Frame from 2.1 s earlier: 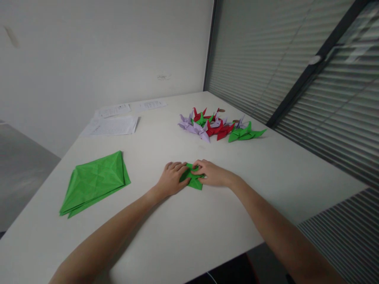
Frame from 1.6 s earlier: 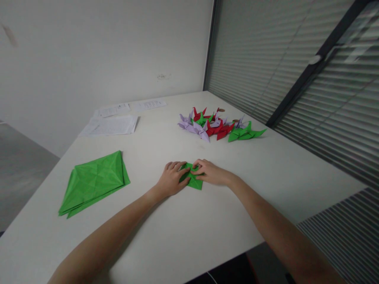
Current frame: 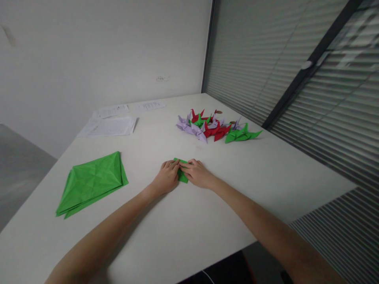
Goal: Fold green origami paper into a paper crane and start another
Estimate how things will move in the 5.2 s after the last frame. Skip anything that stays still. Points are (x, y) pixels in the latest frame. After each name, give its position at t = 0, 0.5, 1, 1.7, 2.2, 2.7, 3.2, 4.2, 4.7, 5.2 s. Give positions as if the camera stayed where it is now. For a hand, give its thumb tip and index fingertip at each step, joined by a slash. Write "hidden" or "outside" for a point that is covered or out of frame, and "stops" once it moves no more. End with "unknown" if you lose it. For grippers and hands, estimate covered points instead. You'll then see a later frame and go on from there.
small folded green origami paper: (182, 170) (184, 170) (184, 171) (185, 171) (183, 168) (183, 167) (184, 169) (189, 169) stops
left hand: (176, 174)/(182, 166) (176, 174)/(181, 166) (177, 175)/(183, 167) (178, 175)/(183, 167) (186, 181)/(189, 171) (184, 180)/(188, 170) (178, 171)/(172, 156) (187, 180)/(191, 173) (189, 182)/(190, 179) (190, 190)/(193, 184)
right hand: (184, 173)/(178, 170) (187, 183)/(184, 175) (188, 187)/(186, 176) (186, 186)/(187, 177) (187, 181)/(185, 174) (189, 172)/(188, 174) (190, 164)/(189, 163) (199, 181)/(190, 173) (197, 167)/(197, 172) (197, 166)/(197, 166)

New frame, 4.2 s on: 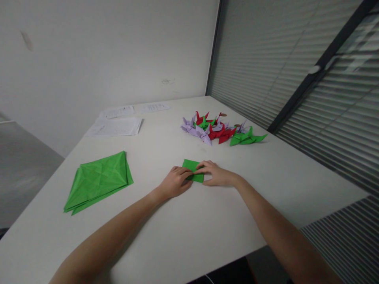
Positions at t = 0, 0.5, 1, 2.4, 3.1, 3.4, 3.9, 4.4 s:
left hand: (191, 181)/(195, 175) (193, 183)/(194, 181) (194, 192)/(197, 186) (190, 191)/(191, 191) (191, 191)/(193, 192) (190, 191)/(193, 192) (189, 190)/(193, 192) (187, 188)/(199, 186)
right hand: (203, 183)/(194, 175) (201, 169)/(202, 174) (201, 169)/(201, 169) stops

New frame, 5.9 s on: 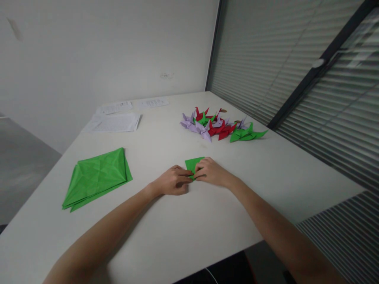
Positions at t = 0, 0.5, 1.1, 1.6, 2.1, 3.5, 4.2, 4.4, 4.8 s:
left hand: (186, 185)/(193, 184) (182, 184)/(191, 183) (185, 185)/(192, 184) (184, 183)/(191, 184) (183, 184)/(192, 184) (185, 187)/(194, 184) (186, 184)/(196, 183) (187, 186)/(196, 183) (192, 186)/(199, 179)
right hand: (195, 178)/(195, 180) (194, 178)/(194, 180) (193, 177)/(193, 179) (194, 177)/(193, 180) (195, 179)/(193, 178) (203, 165)/(204, 165) stops

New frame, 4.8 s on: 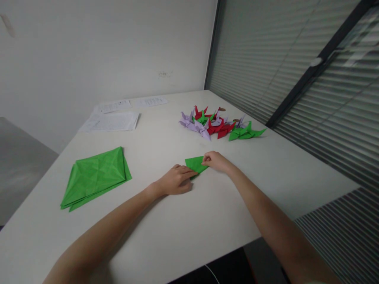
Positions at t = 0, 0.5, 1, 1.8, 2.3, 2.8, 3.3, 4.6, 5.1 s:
left hand: (191, 185)/(198, 177) (196, 189)/(201, 176) (197, 190)/(202, 175) (197, 190)/(202, 175) (196, 189)/(201, 174) (196, 190)/(201, 177) (197, 186)/(197, 172) (196, 186)/(194, 169) (195, 185)/(192, 170)
right hand: (203, 164)/(204, 165) (202, 164)/(203, 164) (202, 164)/(203, 164) (202, 169)/(204, 162) (204, 167)/(206, 158) (209, 160)/(209, 157) (197, 164)/(198, 166) (195, 162)/(193, 160) (194, 162)/(197, 162)

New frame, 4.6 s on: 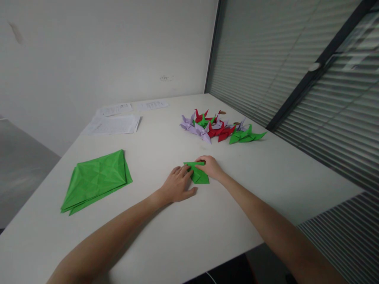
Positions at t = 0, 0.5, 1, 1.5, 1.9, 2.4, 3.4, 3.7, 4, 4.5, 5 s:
left hand: (197, 189)/(195, 172) (196, 189)/(193, 173) (196, 189)/(193, 173) (194, 186)/(194, 173) (194, 187)/(192, 173) (194, 187)/(192, 173) (195, 185)/(193, 173) (194, 186)/(193, 173) (194, 186)/(192, 173) (194, 186)/(194, 173) (194, 186)/(197, 180)
right hand: (196, 166)/(194, 163) (195, 165)/(198, 165) (197, 167)/(191, 167) (195, 170)/(191, 171) (197, 171)/(191, 171) (198, 172)/(191, 172) (199, 173)/(190, 172) (199, 173)/(190, 172) (200, 175)/(189, 172) (199, 174)/(191, 174) (198, 175)/(191, 174)

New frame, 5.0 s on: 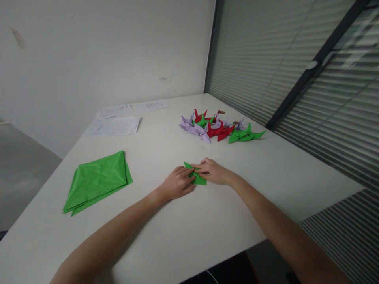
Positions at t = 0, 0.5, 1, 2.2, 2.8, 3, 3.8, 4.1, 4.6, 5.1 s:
small folded green origami paper: (196, 175) (196, 175) (192, 174) (193, 175) (196, 175) (196, 174) (191, 170) stops
left hand: (194, 186)/(197, 180) (195, 185)/(198, 175) (193, 184)/(193, 173) (193, 185)/(192, 175) (194, 190)/(195, 183) (193, 188)/(196, 181) (191, 182)/(195, 171) (192, 184)/(193, 172) (190, 179)/(190, 180) (189, 177)/(193, 175)
right hand: (198, 174)/(191, 174) (198, 174)/(191, 173) (195, 174)/(187, 171) (200, 191)/(197, 176) (203, 187)/(200, 175) (203, 185)/(200, 176) (195, 184)/(191, 175) (192, 180)/(190, 177) (195, 170)/(196, 174) (193, 168)/(197, 171)

